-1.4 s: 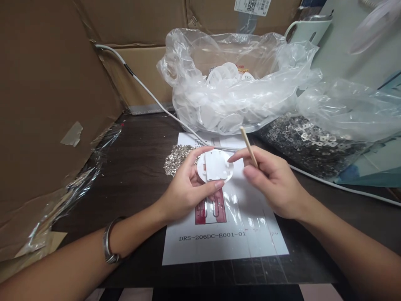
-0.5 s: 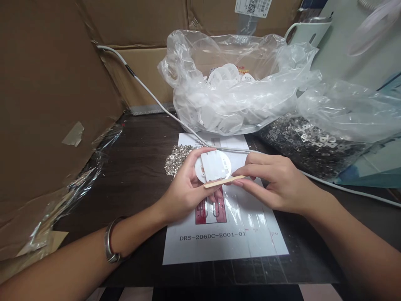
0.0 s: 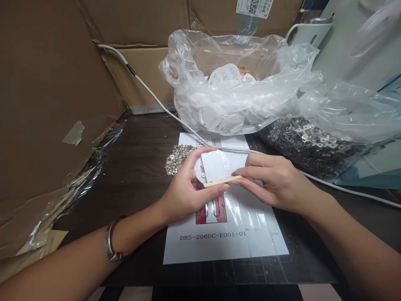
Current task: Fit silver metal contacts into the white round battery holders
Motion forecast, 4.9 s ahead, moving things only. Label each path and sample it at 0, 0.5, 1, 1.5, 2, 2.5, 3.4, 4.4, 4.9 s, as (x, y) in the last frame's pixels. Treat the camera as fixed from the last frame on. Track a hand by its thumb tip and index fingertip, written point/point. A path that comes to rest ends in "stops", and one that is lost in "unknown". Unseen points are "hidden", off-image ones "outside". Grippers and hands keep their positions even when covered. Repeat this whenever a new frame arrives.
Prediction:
white round battery holder: (213, 167) (213, 168) (213, 168) (215, 171) (216, 172) (216, 180) (213, 171) (214, 167) (214, 164)
thin wooden stick: (224, 181) (224, 182) (224, 183) (224, 185) (227, 183) (224, 180) (233, 162) (235, 158) (239, 154)
left hand: (230, 189)/(217, 152) (228, 190)/(219, 151) (227, 191)/(222, 151) (227, 192)/(226, 156) (228, 195)/(223, 155) (223, 178)/(224, 164) (220, 173)/(218, 155) (222, 177)/(217, 152) (219, 179)/(215, 142)
right hand: (238, 181)/(237, 183) (238, 182)/(237, 182) (238, 184)/(238, 186) (238, 187)/(243, 194) (236, 183)/(242, 198) (230, 181)/(243, 196) (226, 170)/(231, 184) (222, 176)/(225, 177) (228, 171)/(226, 168)

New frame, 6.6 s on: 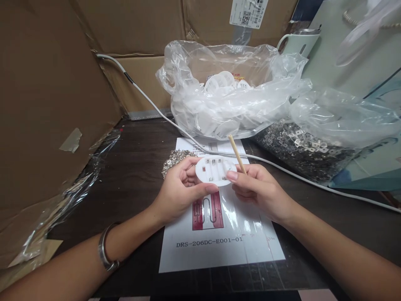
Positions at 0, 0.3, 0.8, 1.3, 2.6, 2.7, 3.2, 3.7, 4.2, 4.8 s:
white round battery holder: (216, 171) (216, 171) (217, 172) (216, 171) (206, 190) (205, 190) (205, 190) (213, 181) (212, 178) (210, 169)
thin wooden stick: (237, 156) (238, 150) (238, 151) (241, 152) (230, 171) (229, 172) (229, 170) (230, 157) (238, 155) (248, 152)
left hand: (222, 191)/(211, 166) (223, 190)/(210, 168) (225, 189)/(210, 171) (218, 183)/(215, 164) (206, 174)/(219, 174) (206, 174)/(219, 175) (204, 175)/(218, 174) (201, 169)/(220, 164) (206, 168)/(213, 157) (213, 179)/(210, 162)
right hand: (227, 173)/(249, 189) (228, 162)/(234, 173) (227, 163)/(228, 173) (224, 167)/(222, 170) (213, 190)/(209, 180) (213, 190)/(208, 180) (212, 190)/(209, 180) (218, 168)/(221, 183) (219, 170)/(221, 176) (222, 172)/(223, 166)

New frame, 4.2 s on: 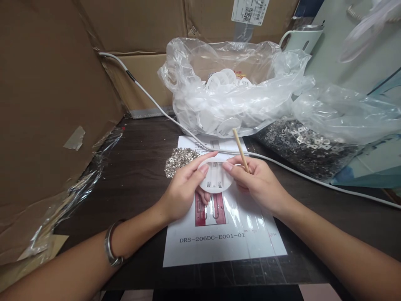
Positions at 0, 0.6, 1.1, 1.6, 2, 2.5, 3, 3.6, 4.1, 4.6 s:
white round battery holder: (215, 175) (213, 165) (221, 163) (219, 166) (217, 165) (217, 164) (218, 164) (221, 163) (224, 165) hidden
thin wooden stick: (241, 151) (250, 148) (248, 146) (235, 157) (235, 156) (236, 156) (237, 155) (240, 152) (240, 151) (241, 146)
left hand: (209, 165)/(216, 154) (215, 175)/(213, 159) (217, 172)/(220, 161) (204, 160)/(211, 157) (205, 159)/(209, 157) (204, 160)/(206, 160) (206, 159)/(207, 162) (209, 161)/(210, 155) (213, 168)/(215, 160) unknown
right hand: (222, 166)/(224, 172) (225, 168)/(226, 162) (230, 158)/(229, 162) (219, 178)/(221, 180) (219, 174)/(215, 167) (220, 173)/(234, 179) (221, 172)/(231, 180) (224, 168)/(226, 174) (228, 165)/(229, 173) (236, 150)/(233, 166)

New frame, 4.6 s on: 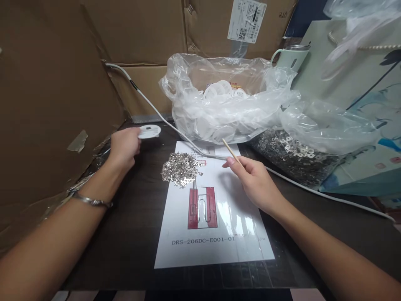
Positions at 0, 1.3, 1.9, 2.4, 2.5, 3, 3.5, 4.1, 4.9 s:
white round battery holder: hidden hidden (223, 61) (182, 165) (181, 161) (180, 158) (186, 165) (191, 168) (198, 175)
thin wooden stick: (233, 154) hidden (230, 44) (209, 152) (209, 154) (207, 162) (238, 156) (241, 156) (238, 153)
small silver metal contact: hidden hidden hidden hidden (200, 167) (208, 165) (216, 162) (209, 162) (208, 164)

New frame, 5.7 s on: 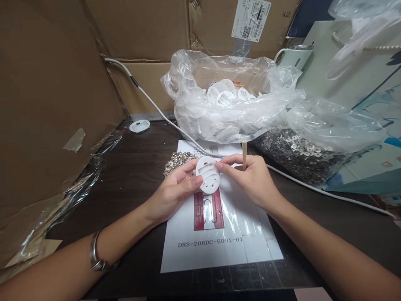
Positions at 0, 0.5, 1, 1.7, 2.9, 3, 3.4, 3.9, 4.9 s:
white round battery holder: (207, 175) (207, 176) (208, 176) (204, 176) (207, 180) (206, 180) (204, 182) (204, 182) (201, 184)
thin wooden stick: (244, 156) (241, 156) (238, 155) (241, 152) (239, 157) (240, 158) (238, 159) stops
small silver metal contact: (214, 165) (215, 166) (212, 167) (214, 165) (214, 168) (213, 169) (212, 170) (213, 170) (212, 175)
left hand: (205, 177)/(215, 161) (203, 177)/(216, 162) (205, 179)/(215, 159) (196, 173)/(214, 163) (208, 182)/(214, 162) (207, 182)/(215, 164) (215, 200)/(216, 167) (214, 196)/(215, 167) (210, 197)/(213, 174)
right hand: (215, 165)/(216, 168) (215, 167)/(219, 173) (212, 167)/(220, 173) (215, 165)/(220, 173) (214, 168)/(218, 174) (214, 168)/(219, 176) (213, 170)/(217, 177) (214, 170)/(216, 175) (211, 176)/(219, 182)

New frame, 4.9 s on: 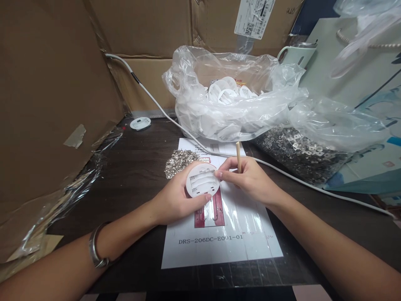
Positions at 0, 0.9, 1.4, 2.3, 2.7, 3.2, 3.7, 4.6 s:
white round battery holder: (202, 181) (203, 181) (204, 180) (206, 183) (200, 181) (198, 180) (199, 177) (194, 178)
thin wooden stick: (239, 157) (241, 157) (239, 160) (235, 164) (240, 155) (217, 172) stops
left hand: (211, 194)/(214, 172) (212, 195)/(215, 170) (212, 190)/(214, 168) (215, 197)/(216, 169) (211, 180)/(213, 172) (210, 176)/(213, 173) stops
right hand: (213, 174)/(221, 180) (215, 175)/(220, 177) (215, 171)/(220, 173) (219, 176)/(221, 180) (214, 169)/(223, 171) (217, 172)/(232, 185) (222, 175)/(209, 174) (222, 175)/(208, 175)

